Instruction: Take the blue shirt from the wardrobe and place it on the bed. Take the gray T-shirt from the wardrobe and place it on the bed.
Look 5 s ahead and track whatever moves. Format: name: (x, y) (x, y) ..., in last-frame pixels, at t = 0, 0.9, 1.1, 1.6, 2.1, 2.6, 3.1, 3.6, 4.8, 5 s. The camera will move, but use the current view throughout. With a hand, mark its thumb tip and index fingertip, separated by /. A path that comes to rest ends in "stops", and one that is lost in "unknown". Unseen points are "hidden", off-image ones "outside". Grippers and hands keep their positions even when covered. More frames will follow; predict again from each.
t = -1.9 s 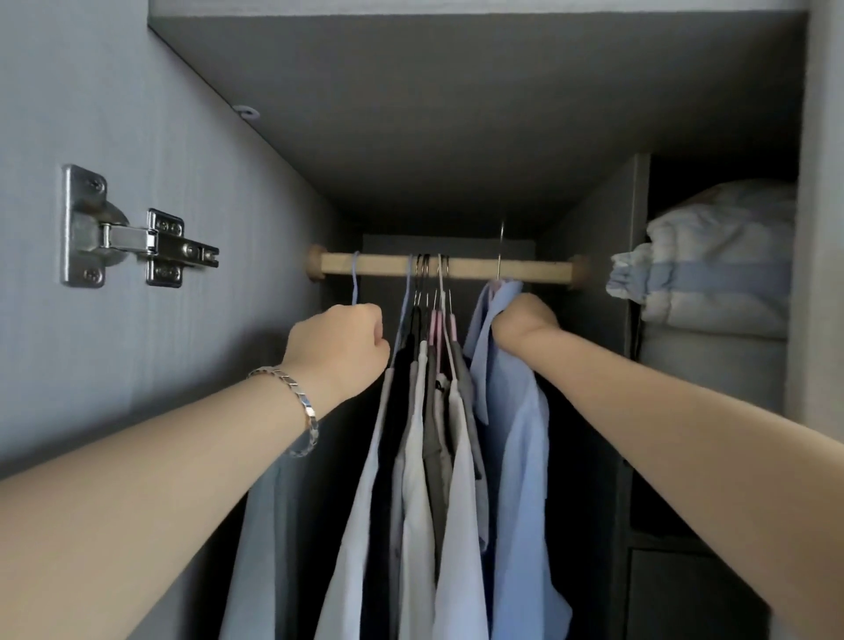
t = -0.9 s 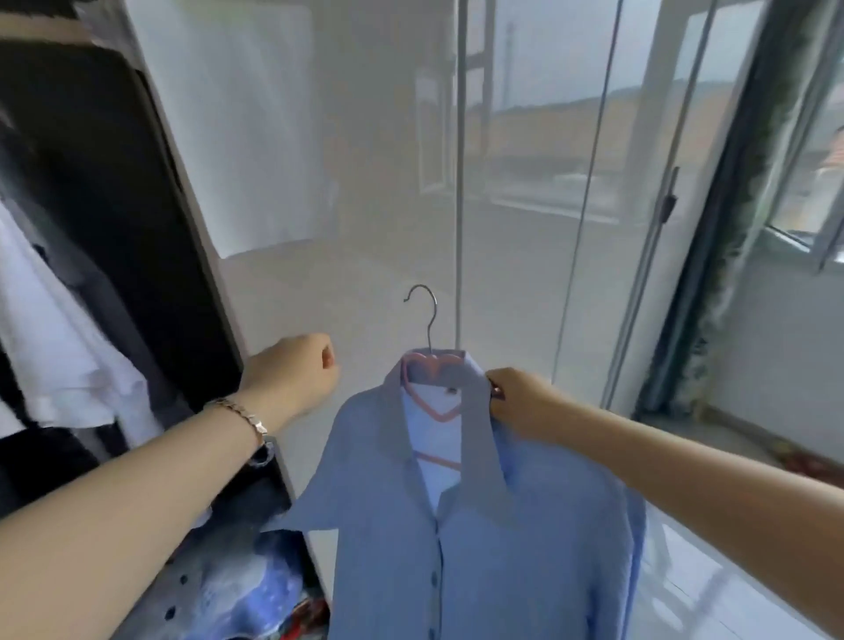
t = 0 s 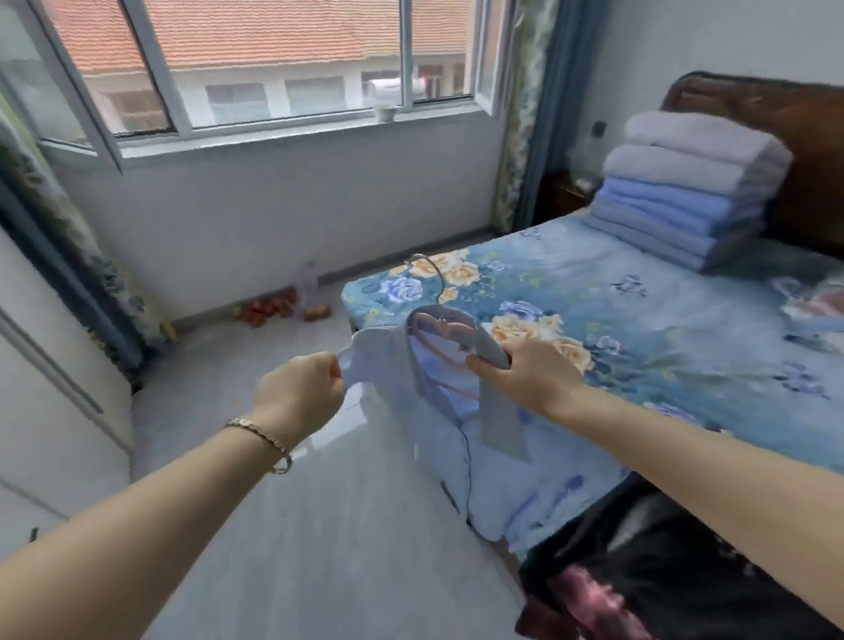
light blue button-up shirt on hanger: (468, 455) (754, 602) (717, 607) (707, 629) (669, 576) stops
left hand: (337, 368)/(336, 377) (731, 393)/(730, 405) (725, 406)/(725, 416) (709, 417)/(711, 428) (620, 405)/(619, 411) (181, 547)/(185, 540) unknown
right hand: (465, 353)/(477, 371) outside outside outside (680, 423)/(672, 434) (301, 476)/(297, 481) unknown

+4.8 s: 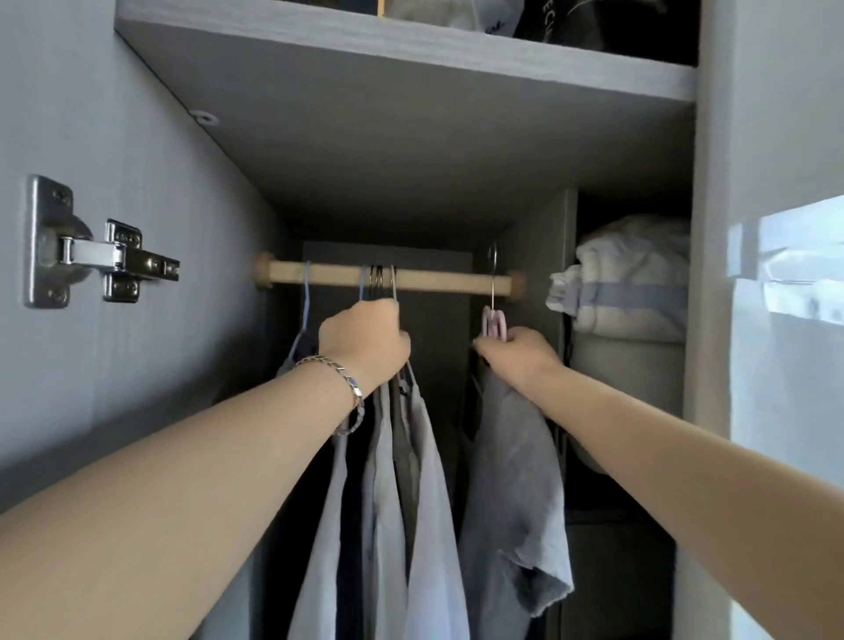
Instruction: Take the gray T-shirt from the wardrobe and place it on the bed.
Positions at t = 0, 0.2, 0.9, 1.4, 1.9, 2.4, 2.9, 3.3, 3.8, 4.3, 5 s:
gray T-shirt on pink bow hanger: (512, 508) outside hidden hidden hidden hidden hidden hidden hidden hidden hidden
left hand: (400, 321)/(396, 331) (462, 373)/(458, 380) unknown
right hand: (481, 340)/(482, 346) (544, 418)/(554, 458) unknown

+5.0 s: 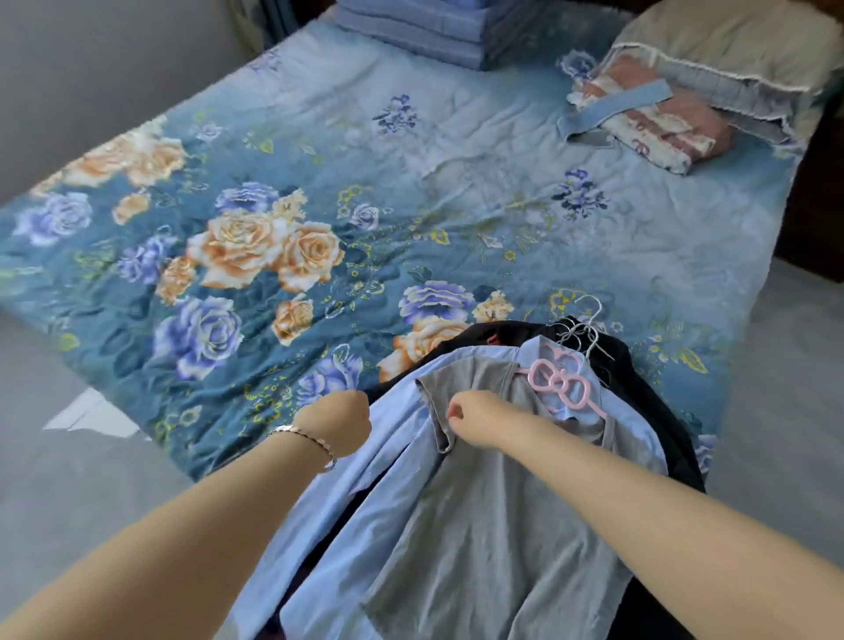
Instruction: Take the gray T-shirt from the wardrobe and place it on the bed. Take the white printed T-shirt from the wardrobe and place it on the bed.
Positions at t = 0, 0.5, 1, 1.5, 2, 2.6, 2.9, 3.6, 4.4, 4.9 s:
right hand: (451, 411)/(445, 418) outside unknown

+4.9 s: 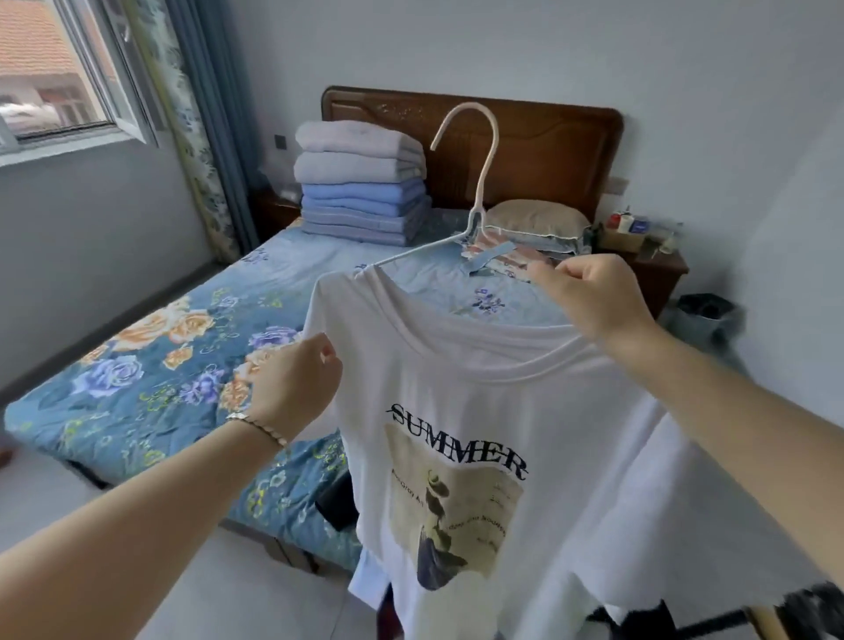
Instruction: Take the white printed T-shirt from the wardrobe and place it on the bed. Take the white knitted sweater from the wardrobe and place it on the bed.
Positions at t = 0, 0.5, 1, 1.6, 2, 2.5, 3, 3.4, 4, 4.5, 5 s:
white SUMMER printed T-shirt on hanger: (462, 501) (504, 450) (495, 468) (415, 487) stops
left hand: (326, 349)/(332, 354) (423, 336)/(424, 343) (452, 352)/(451, 359) (389, 402)/(395, 408) (129, 621)/(147, 618) unknown
right hand: (532, 264)/(577, 299) (557, 321)/(558, 326) (554, 363)/(555, 367) (444, 391)/(440, 401) (215, 509)/(209, 524) unknown

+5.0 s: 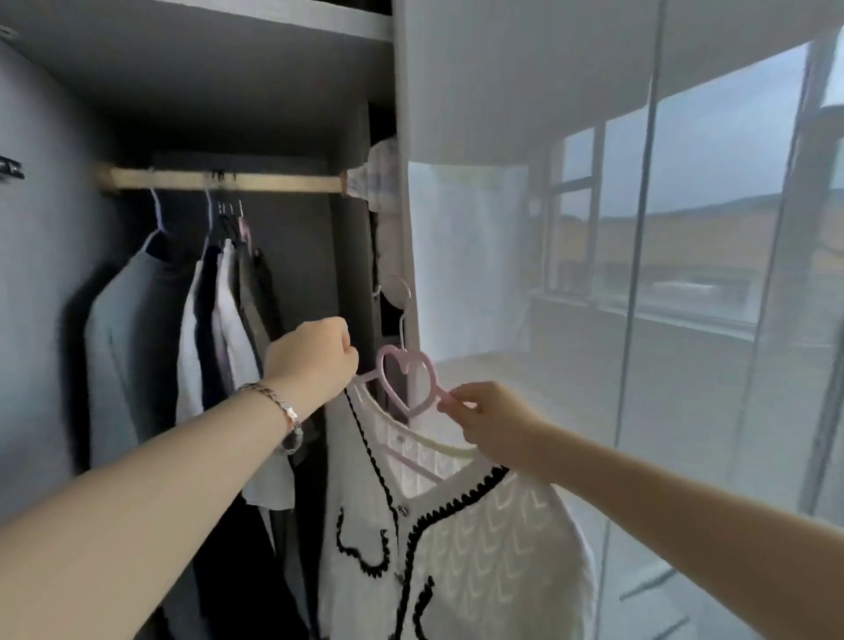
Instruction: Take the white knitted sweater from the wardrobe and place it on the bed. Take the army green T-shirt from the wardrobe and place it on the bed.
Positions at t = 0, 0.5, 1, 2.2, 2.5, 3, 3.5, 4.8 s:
white knitted sweater with black trim on hanger: (442, 554) outside hidden hidden hidden hidden hidden hidden
left hand: (347, 340)/(349, 350) (707, 591)/(703, 599) outside unknown
right hand: (444, 393)/(436, 411) outside unknown

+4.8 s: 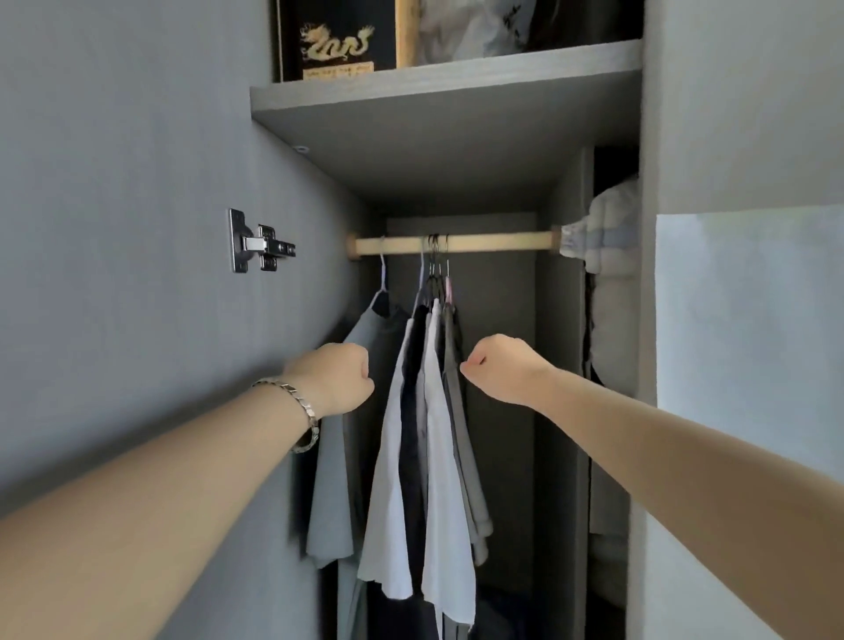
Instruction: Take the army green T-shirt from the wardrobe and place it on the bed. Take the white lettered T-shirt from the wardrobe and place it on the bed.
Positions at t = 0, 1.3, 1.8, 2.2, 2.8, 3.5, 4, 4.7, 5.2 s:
army green T-shirt on pink heart hanger: (467, 455) (566, 601) hidden hidden hidden hidden hidden hidden hidden
left hand: (365, 371)/(365, 379) (476, 407)/(475, 419) outside unknown
right hand: (463, 361)/(472, 382) (560, 404)/(577, 444) unknown

